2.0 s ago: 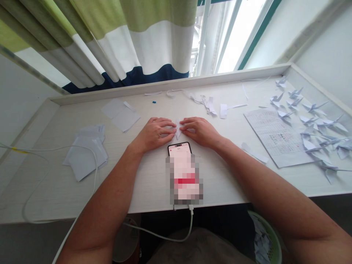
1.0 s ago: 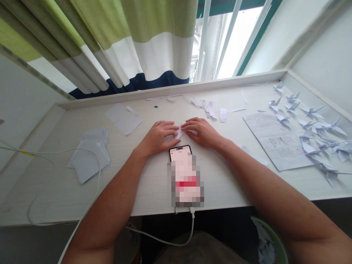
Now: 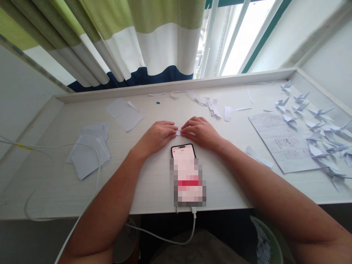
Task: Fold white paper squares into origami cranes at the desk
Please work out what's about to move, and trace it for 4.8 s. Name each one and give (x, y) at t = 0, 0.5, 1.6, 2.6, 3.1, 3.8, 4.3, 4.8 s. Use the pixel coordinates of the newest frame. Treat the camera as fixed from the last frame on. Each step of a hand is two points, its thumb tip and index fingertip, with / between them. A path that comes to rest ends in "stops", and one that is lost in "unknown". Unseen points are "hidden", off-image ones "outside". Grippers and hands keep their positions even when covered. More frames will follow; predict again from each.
left hand: (176, 133)/(179, 136) (177, 129)/(178, 133) (176, 132)/(177, 134) (177, 131)/(178, 127) (177, 131)/(179, 127) (174, 132)/(179, 127) (178, 131)/(179, 132) (177, 132)/(179, 129)

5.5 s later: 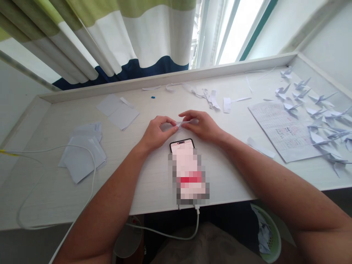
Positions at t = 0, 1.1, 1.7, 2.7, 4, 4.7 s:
left hand: (178, 127)/(175, 126) (186, 124)/(176, 120) (184, 123)/(178, 122) (185, 122)/(181, 125) (178, 127)/(181, 127) (177, 124)/(179, 128)
right hand: (183, 124)/(178, 118) (181, 120)/(181, 122) (179, 123)/(180, 124) (181, 118)/(183, 126) (183, 126)/(177, 128) (181, 125)/(179, 127)

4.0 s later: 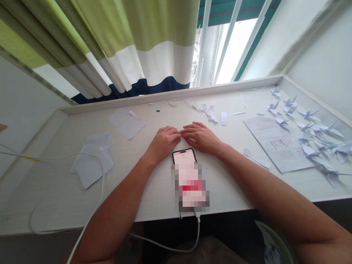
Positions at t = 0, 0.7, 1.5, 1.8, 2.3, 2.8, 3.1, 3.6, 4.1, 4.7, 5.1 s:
left hand: (180, 138)/(182, 138) (179, 135)/(181, 138) (180, 134)/(180, 137) (180, 134)/(180, 136) (181, 135)/(180, 131) (181, 135)/(181, 129) (180, 135)/(180, 129) (181, 133)/(180, 130) (178, 133)/(180, 131) (179, 134)/(180, 131) (174, 130)/(177, 131)
right hand: (185, 137)/(179, 138) (182, 135)/(181, 138) (184, 133)/(181, 134) (184, 133)/(181, 134) (185, 131)/(183, 127) (186, 134)/(182, 130) (184, 133)/(181, 131) (184, 133)/(181, 132) (183, 133)/(181, 131) (187, 131)/(182, 131) (183, 136)/(181, 136)

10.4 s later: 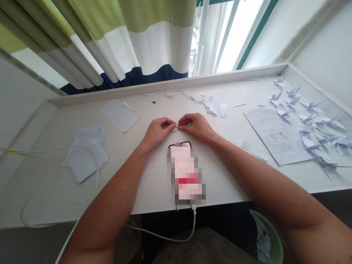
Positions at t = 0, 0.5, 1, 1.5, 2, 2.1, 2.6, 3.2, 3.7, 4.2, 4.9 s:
partly folded white paper crane: (177, 127) (177, 127) (176, 128) (179, 127) (177, 125) (178, 123) (179, 125) (177, 121) (180, 118) (180, 115) (178, 117)
left hand: (177, 125)/(176, 125) (175, 126)/(176, 125) (173, 123)/(176, 126) (175, 128)/(177, 126) (177, 125)/(172, 123) (177, 123)/(173, 123) (181, 127)/(175, 126) (179, 123)/(174, 122) (179, 125)/(178, 120) (181, 123)/(178, 117) (176, 119)/(175, 117)
right hand: (179, 127)/(178, 125) (179, 127)/(178, 126) (179, 127)/(178, 125) (183, 122)/(178, 120) (180, 125)/(177, 121) (180, 124)/(178, 120) (180, 122)/(179, 114) (176, 122)/(179, 124) (178, 122)/(181, 122) (179, 119)/(181, 119) (178, 118)/(177, 119)

